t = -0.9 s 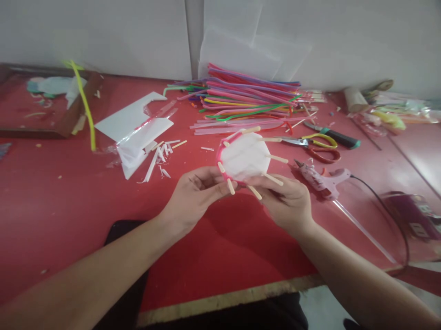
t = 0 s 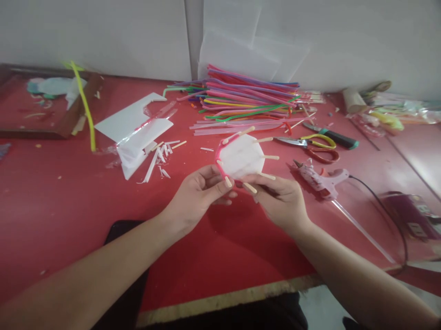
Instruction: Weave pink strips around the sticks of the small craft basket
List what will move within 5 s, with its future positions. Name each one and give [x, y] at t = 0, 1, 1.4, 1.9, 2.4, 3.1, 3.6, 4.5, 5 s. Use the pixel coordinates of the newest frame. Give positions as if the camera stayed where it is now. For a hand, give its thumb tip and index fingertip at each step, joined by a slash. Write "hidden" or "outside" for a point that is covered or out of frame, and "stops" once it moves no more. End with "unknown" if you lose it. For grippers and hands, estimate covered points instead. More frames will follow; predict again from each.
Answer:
small white craft basket with wooden sticks: [242, 159] [241, 159] [243, 158] [241, 160] [241, 164] [235, 166] [236, 166] [233, 166] [231, 163]
right hand: [246, 186]/[238, 181] [245, 184]/[238, 179] [247, 184]/[244, 177] [248, 186]/[244, 179] [252, 187]/[248, 180] [246, 188]/[244, 188] [244, 190]/[237, 187] [246, 189]/[236, 186] [244, 187]/[235, 184]

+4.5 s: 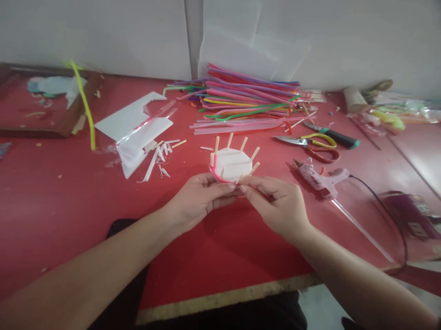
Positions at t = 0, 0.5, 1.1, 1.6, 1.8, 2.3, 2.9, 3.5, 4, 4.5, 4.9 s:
small white craft basket with wooden sticks: [232, 165] [231, 162] [217, 152] [208, 147] [204, 145] [211, 148] [214, 145] [208, 147] [210, 150] [208, 150] [212, 151]
pink pipe cleaner strip: [235, 184] [234, 182] [224, 185] [221, 181] [223, 186] [230, 190] [232, 186] [229, 190] stops
pink hot glue gun: [322, 179] [322, 179] [322, 179] [322, 179] [322, 179] [319, 181] [368, 132] [281, 168] [272, 186] [270, 189] [268, 191]
left hand: [238, 185]/[239, 182] [237, 181]/[237, 181] [222, 170]/[223, 171] [213, 165]/[216, 165] [209, 164]/[211, 165] [213, 167]/[217, 168] [215, 167]/[217, 168] [214, 165]/[214, 165] [216, 168]/[213, 173] [215, 168]/[212, 165] [217, 170]/[214, 163]
right hand: [246, 188]/[236, 185] [244, 186]/[235, 183] [224, 201]/[229, 209] [235, 193]/[233, 199] [277, 169]/[273, 169] [336, 186]/[320, 173] [332, 146]/[332, 144] [270, 168]/[271, 173] [263, 184]/[256, 182] [264, 190]/[257, 186] [263, 190]/[257, 186]

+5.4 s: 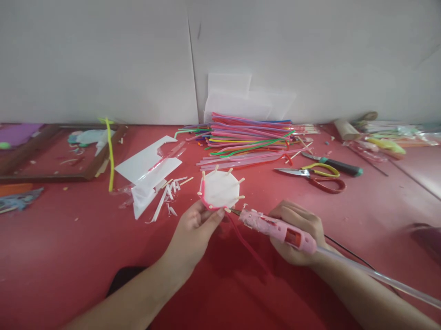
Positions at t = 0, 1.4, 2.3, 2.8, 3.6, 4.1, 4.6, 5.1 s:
small white craft basket with wooden sticks: [221, 190] [221, 189] [220, 189] [219, 189] [218, 189] [219, 189] [233, 198] [236, 203]
pink pipe cleaner strip: [239, 235] [238, 235] [238, 234] [238, 233] [237, 234] [238, 234] [241, 228] [244, 225]
pink hot glue gun: [278, 230] [280, 227] [284, 223] [285, 220] [288, 188] [288, 194] [292, 194] [292, 194]
left hand: [226, 209]/[224, 201] [226, 208]/[224, 201] [225, 209]/[225, 200] [226, 208]/[224, 200] [225, 208]/[222, 204] [224, 207]/[223, 207] [240, 217]/[237, 205] [241, 222]/[239, 210]
right hand: [274, 229]/[269, 226] [278, 222]/[279, 230] [282, 220]/[288, 232] [283, 219]/[290, 231] [286, 202]/[290, 205] [290, 203]/[306, 218] [247, 243]/[248, 239] [263, 225]/[256, 225]

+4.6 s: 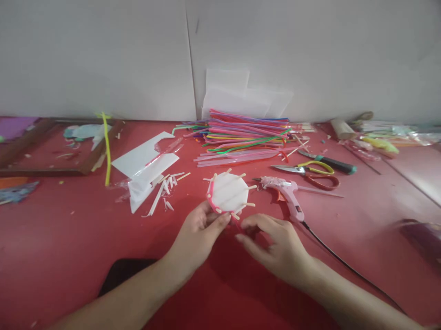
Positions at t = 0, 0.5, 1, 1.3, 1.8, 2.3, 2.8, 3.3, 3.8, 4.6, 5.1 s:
small white craft basket with wooden sticks: [229, 193] [231, 198] [234, 200] [236, 202] [242, 202] [242, 199] [240, 199] [241, 198] [241, 200] [243, 193] [247, 190]
pink pipe cleaner strip: [236, 222] [239, 220] [241, 220] [242, 222] [244, 225] [236, 220] [231, 219] [232, 219] [231, 219] [237, 214] [240, 208]
left hand: [235, 211]/[232, 201] [236, 216]/[234, 205] [240, 221]/[237, 214] [243, 222]/[239, 213] [242, 222]/[242, 211] [242, 222]/[245, 205] [244, 221]/[246, 207] [245, 223]/[248, 208] [247, 228]/[238, 231] [241, 224]/[237, 209] [242, 223]/[235, 219]
right hand: [241, 237]/[243, 233] [257, 220]/[250, 219] [256, 215]/[252, 216] [252, 217]/[251, 220] [254, 217]/[260, 227] [249, 217]/[253, 230] [248, 217]/[251, 231] [246, 217]/[247, 228] [244, 220]/[246, 230] [249, 214]/[253, 225] [251, 210]/[258, 221]

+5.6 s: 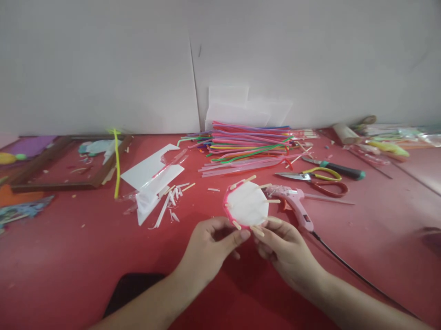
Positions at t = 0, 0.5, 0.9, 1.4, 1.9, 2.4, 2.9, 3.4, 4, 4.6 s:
small white craft basket with wooden sticks: [247, 205] [251, 198] [254, 197] [253, 197] [254, 196] [254, 197] [254, 197] [254, 197] [247, 205] [246, 208]
pink pipe cleaner strip: [243, 228] [249, 218] [250, 214] [249, 213] [249, 214] [250, 214] [250, 215] [250, 215] [246, 230] [240, 229]
left hand: [254, 232]/[248, 234] [246, 226]/[242, 232] [231, 212]/[229, 215] [256, 240]/[249, 249] [220, 204]/[217, 208] [225, 209]/[225, 211] [213, 200]/[213, 218] [190, 196]/[199, 196] [248, 231]/[245, 219] [247, 231]/[247, 223]
right hand: [254, 227]/[259, 238] [259, 220]/[267, 232] [261, 215]/[271, 230] [260, 215]/[270, 231] [261, 217]/[271, 231] [261, 216]/[272, 231] [262, 216]/[271, 230] [262, 216]/[271, 230] [255, 228]/[260, 238] [252, 231]/[254, 241]

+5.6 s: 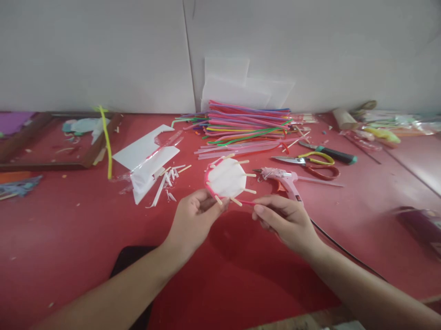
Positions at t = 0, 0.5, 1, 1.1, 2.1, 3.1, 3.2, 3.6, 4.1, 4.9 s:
small white craft basket with wooden sticks: [227, 179] [230, 181] [235, 186] [235, 185] [235, 190] [232, 190] [233, 190] [229, 185] [230, 186] [238, 192]
pink pipe cleaner strip: [239, 202] [241, 203] [234, 205] [234, 204] [241, 204] [236, 207] [236, 208] [236, 204] [237, 205] [222, 205]
left hand: [232, 199]/[228, 198] [231, 205]/[229, 198] [229, 209]/[230, 202] [230, 207]/[231, 201] [247, 209]/[247, 206] [237, 205]/[235, 209] [237, 204]/[234, 208] [237, 202]/[234, 203] [238, 206]/[236, 201] [247, 221]/[247, 205]
right hand: [255, 207]/[250, 212] [255, 208]/[249, 223] [254, 220]/[244, 212] [253, 220]/[244, 212] [246, 210]/[240, 214] [250, 225]/[237, 231] [252, 223]/[239, 229] [257, 209]/[243, 212] [248, 212]/[242, 214] [244, 209]/[255, 219]

